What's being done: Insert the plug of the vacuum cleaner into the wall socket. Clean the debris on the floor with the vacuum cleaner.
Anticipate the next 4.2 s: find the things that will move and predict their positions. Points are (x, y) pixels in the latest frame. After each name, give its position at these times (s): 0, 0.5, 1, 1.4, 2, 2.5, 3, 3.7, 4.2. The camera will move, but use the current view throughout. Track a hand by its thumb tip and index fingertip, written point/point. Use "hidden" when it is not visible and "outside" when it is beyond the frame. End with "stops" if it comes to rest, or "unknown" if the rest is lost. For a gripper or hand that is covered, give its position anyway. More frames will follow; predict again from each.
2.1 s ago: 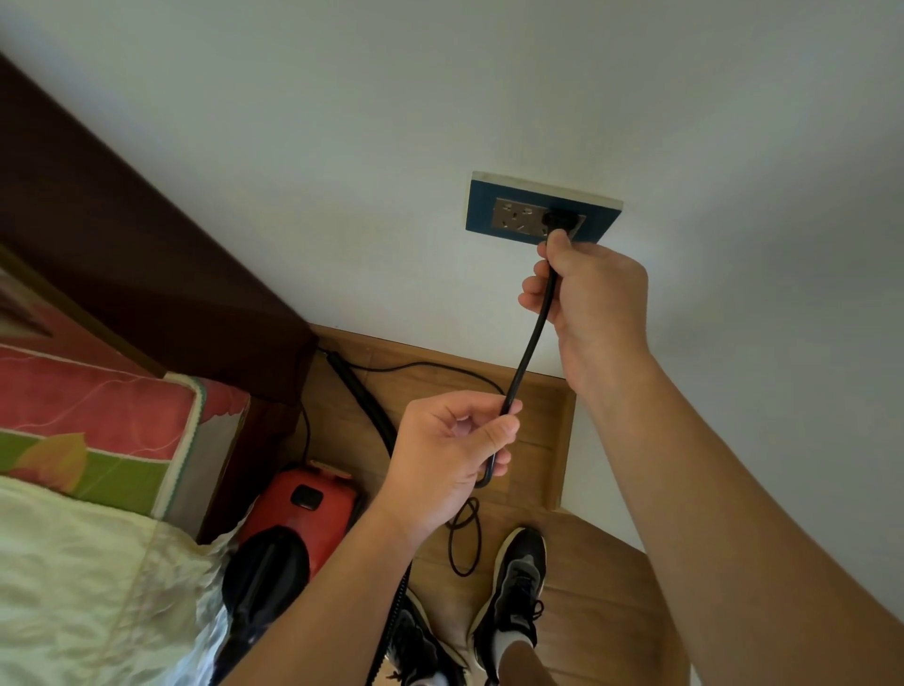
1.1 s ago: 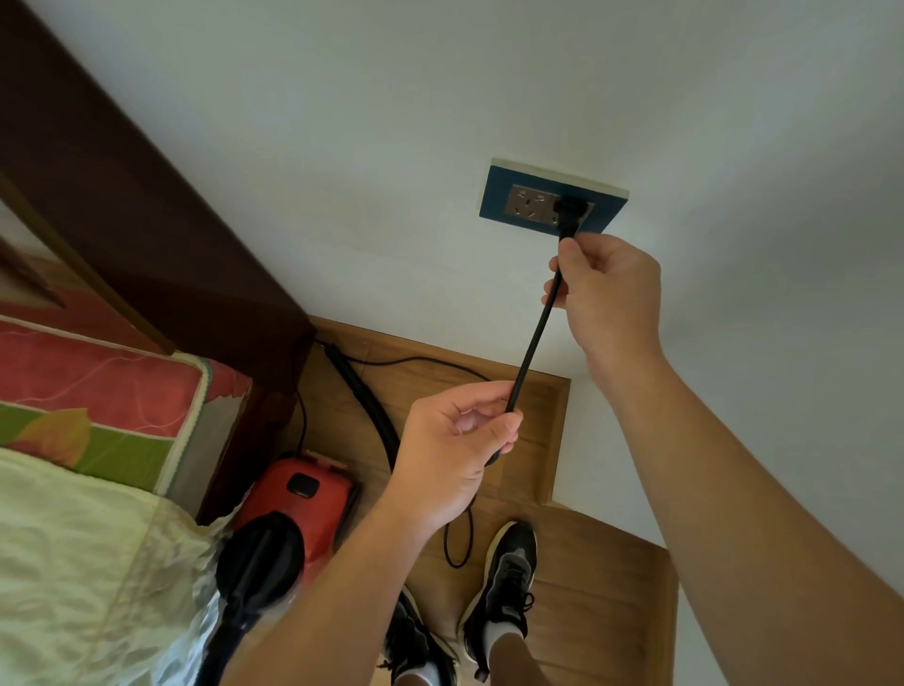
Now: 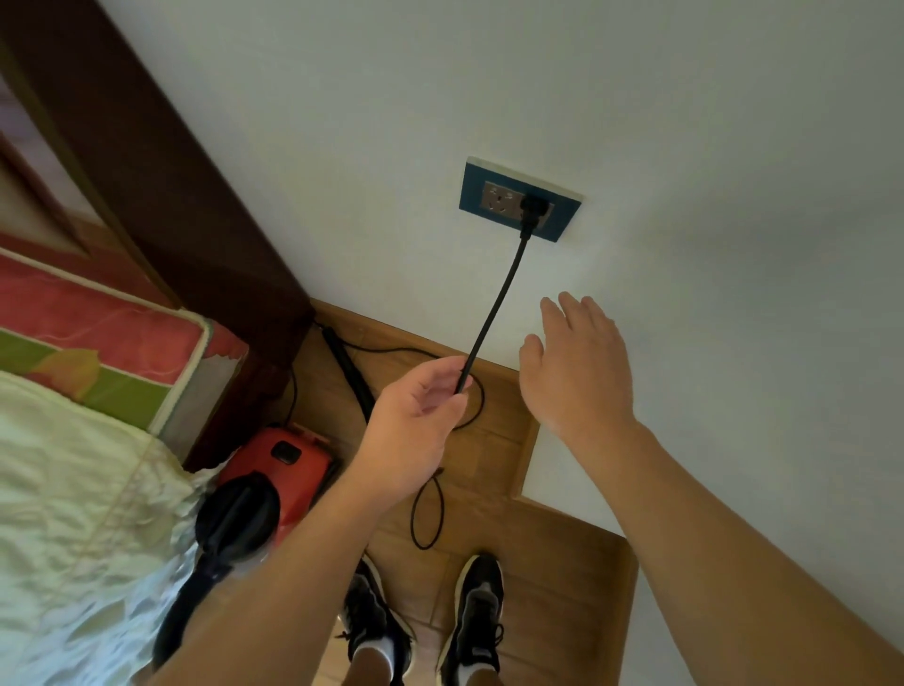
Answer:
left hand: (457, 399)/(463, 361) (437, 405)/(426, 347) (313, 413)/(303, 361) (184, 441)/(166, 390) outside outside outside outside outside
right hand: (532, 333)/(549, 295) (512, 343)/(520, 301) (430, 371)/(441, 328) (298, 385)/(308, 335) (78, 437)/(93, 387) (8, 519)/(0, 478) outside outside (156, 676)/(132, 676)

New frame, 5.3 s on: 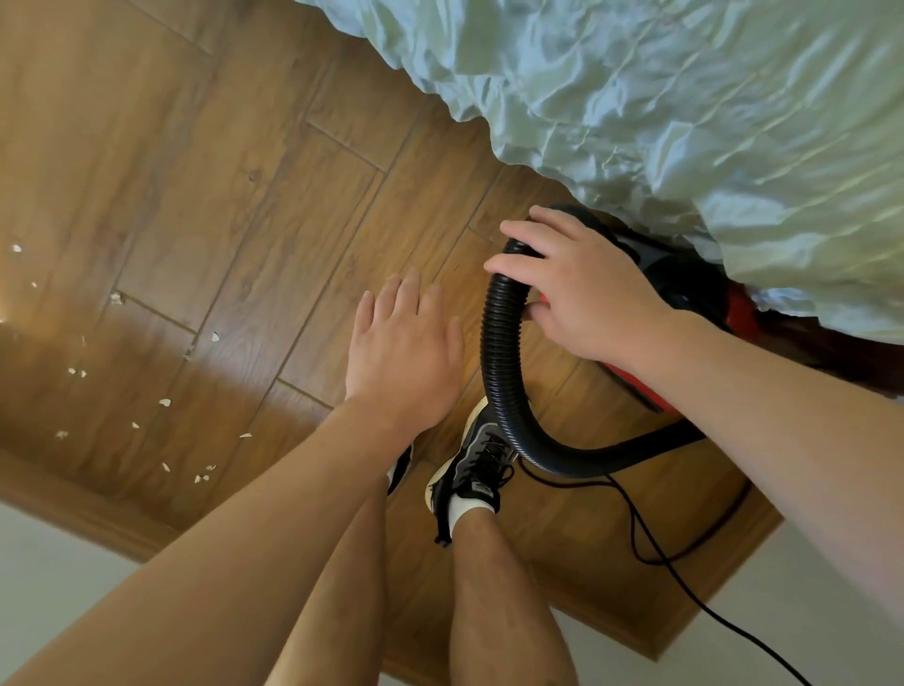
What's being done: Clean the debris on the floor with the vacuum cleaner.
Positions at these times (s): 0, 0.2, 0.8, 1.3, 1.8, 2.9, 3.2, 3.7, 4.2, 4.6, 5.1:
black ribbed vacuum cleaner hose: (508, 403) (495, 396) (480, 324) (468, 282) (457, 263) (415, 234) (405, 213) (377, 202) (340, 113) (317, 110) (261, 42)
left hand: (453, 315)/(433, 285) (474, 307)/(443, 290) (489, 344)/(451, 325) (479, 285)/(441, 282) (445, 308)/(412, 249) (386, 246)/(353, 176) (367, 284)/(315, 188) (322, 237)/(279, 152) (222, 151)/(170, 54) (172, 156)/(133, 74) (62, 4)/outside
right hand: (530, 305)/(496, 265) (519, 285)/(491, 236) (517, 250)/(495, 184) (492, 271)/(455, 217) (482, 222)/(453, 165) (421, 205)/(379, 142) (411, 156)/(375, 97) (359, 181)/(312, 97) (275, 63)/outside (234, 65)/outside outside

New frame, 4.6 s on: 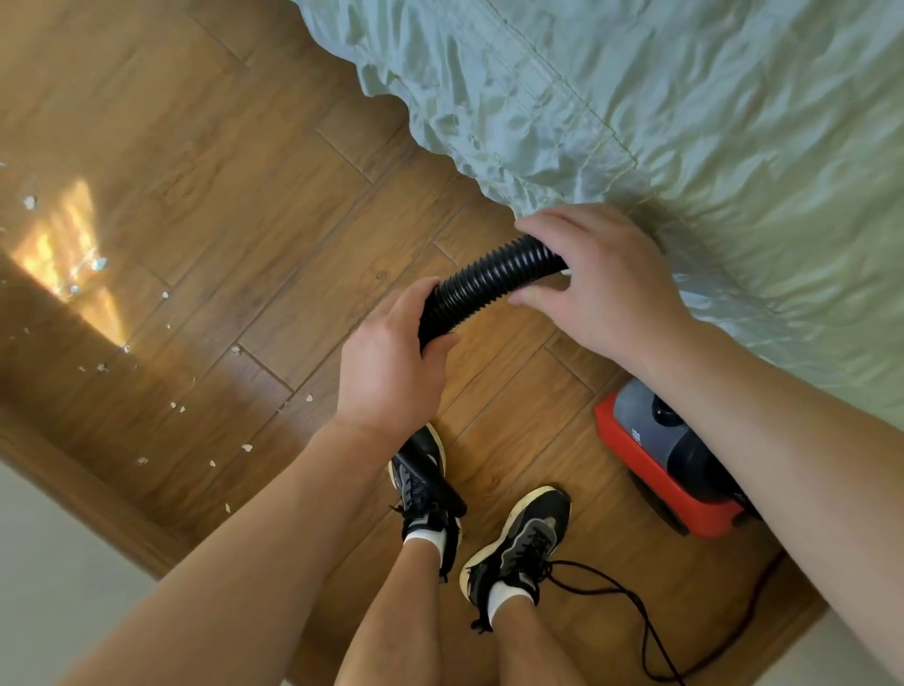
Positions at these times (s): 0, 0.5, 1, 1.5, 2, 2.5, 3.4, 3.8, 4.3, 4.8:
black ribbed vacuum cleaner hose: (492, 276) (464, 221) (434, 224) (397, 233) (397, 245) (404, 308) (329, 322) (336, 370) (347, 410) (356, 452)
left hand: (448, 333)/(439, 281) (438, 258)/(423, 207) (392, 258)/(385, 208) (359, 261)/(321, 213) (309, 213)/(229, 236) (304, 222)/(275, 242) (272, 246)/(225, 244) (202, 249)/(197, 257) (225, 287)/(179, 274) (159, 286)/(169, 302)
right hand: (511, 293)/(521, 226) (467, 249)/(479, 198) (439, 252)/(445, 192) (398, 255)/(413, 228) (392, 272)/(415, 255) (384, 341)/(401, 301) (310, 349)/(300, 312) (318, 405)/(321, 335) (221, 375)/(226, 326) (259, 424)/(249, 350)

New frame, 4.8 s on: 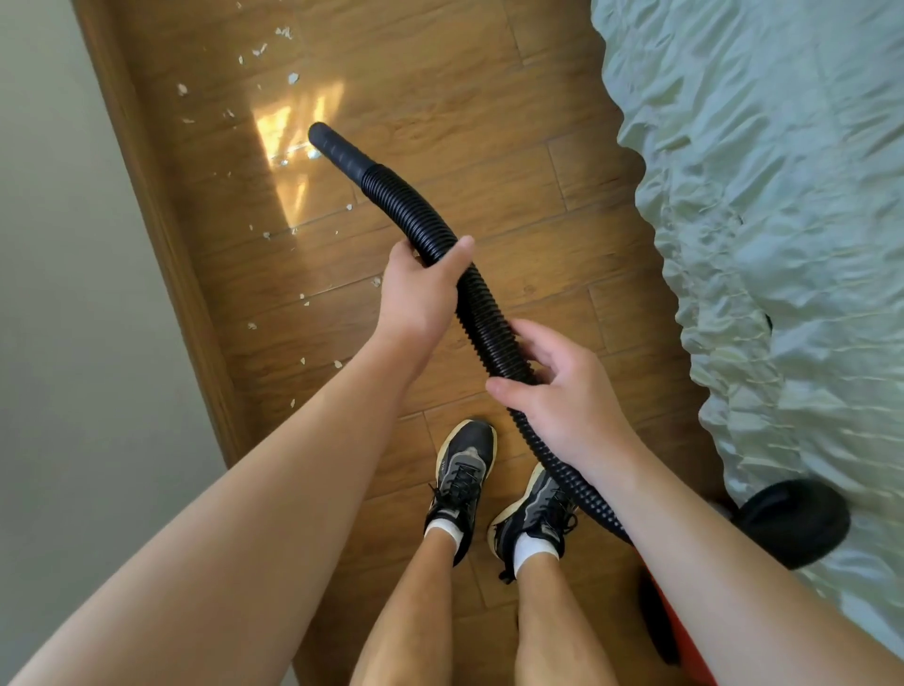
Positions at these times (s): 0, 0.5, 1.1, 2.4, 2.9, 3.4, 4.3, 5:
black ribbed vacuum cleaner hose: (544, 446) (517, 471) (518, 530) outside outside outside outside outside
left hand: (468, 234)/(450, 244) (455, 268)/(427, 250) (441, 231)/(422, 242) (690, 477)/(670, 458) (733, 569)/(717, 549) (732, 623)/(707, 591) (727, 658)/(697, 615) (705, 640)/(684, 607)
right hand: (486, 380)/(498, 318) (440, 346)/(459, 289) (451, 406)/(465, 342) (635, 592)/(675, 556) (664, 654)/(695, 618) (652, 678)/(683, 649) outside outside/(748, 682)

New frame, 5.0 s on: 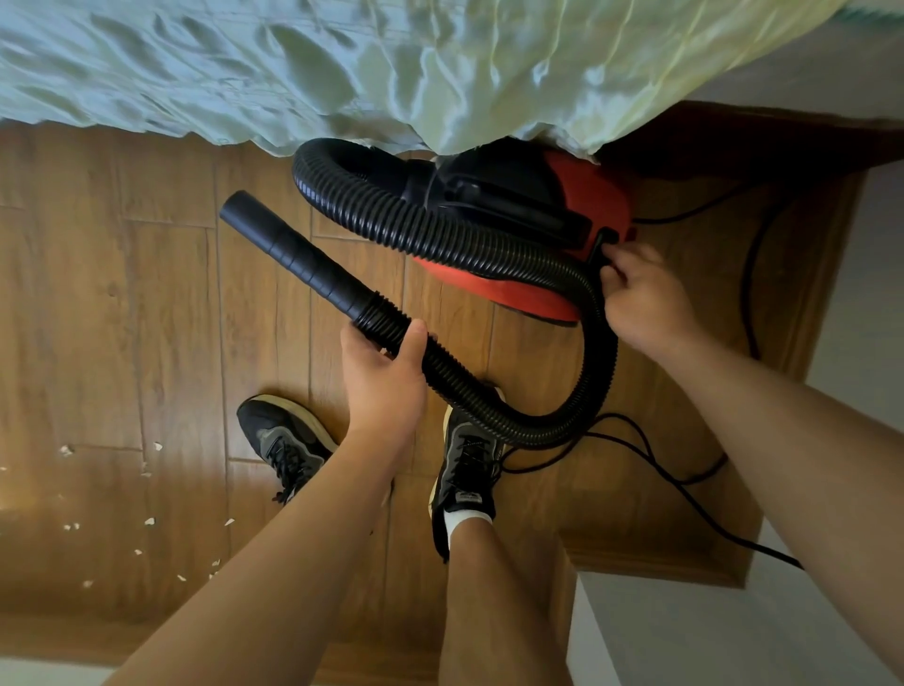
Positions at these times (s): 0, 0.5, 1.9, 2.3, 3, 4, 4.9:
black ribbed vacuum cleaner hose: (582, 407) (562, 401) (492, 446) (382, 514) (235, 577) outside (26, 604)
left hand: (424, 318)/(399, 317) (422, 329)/(400, 321) (326, 342)/(304, 330) (255, 336)/(236, 327) (45, 341)/(52, 339) outside outside
right hand: (608, 268)/(607, 247) (580, 272)/(594, 245) (494, 320)/(526, 272) (303, 402)/(350, 326) (111, 435)/(115, 403) outside outside

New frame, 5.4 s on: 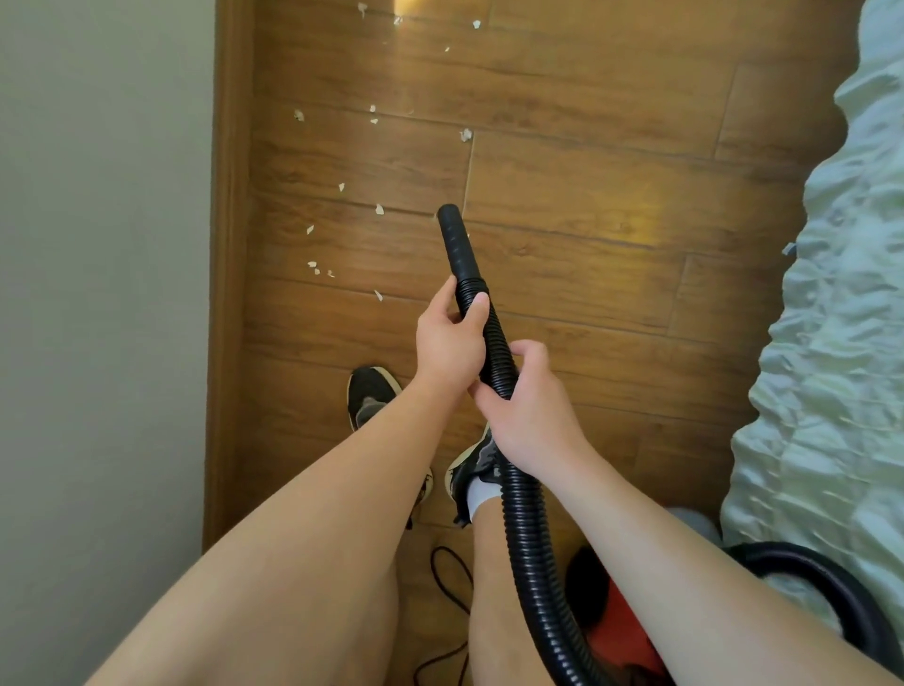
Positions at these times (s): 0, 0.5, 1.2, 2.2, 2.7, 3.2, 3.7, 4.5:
black ribbed vacuum cleaner hose: (527, 530) (524, 509) (529, 472) (504, 444) (492, 465) (457, 461) (434, 441) (415, 417)
left hand: (482, 295)/(466, 272) (480, 303)/(459, 287) (480, 287)/(462, 276) (427, 276)/(410, 266) (408, 314)/(390, 306) (365, 319)/(346, 318) (339, 304)/(323, 299) (321, 282)/(305, 277)
right hand: (472, 377)/(505, 344) (473, 362)/(499, 340) (473, 322)/(501, 307) (422, 310)/(447, 296) (404, 349)/(427, 334) (359, 355)/(382, 339) (333, 339)/(354, 326) (315, 315)/(334, 306)

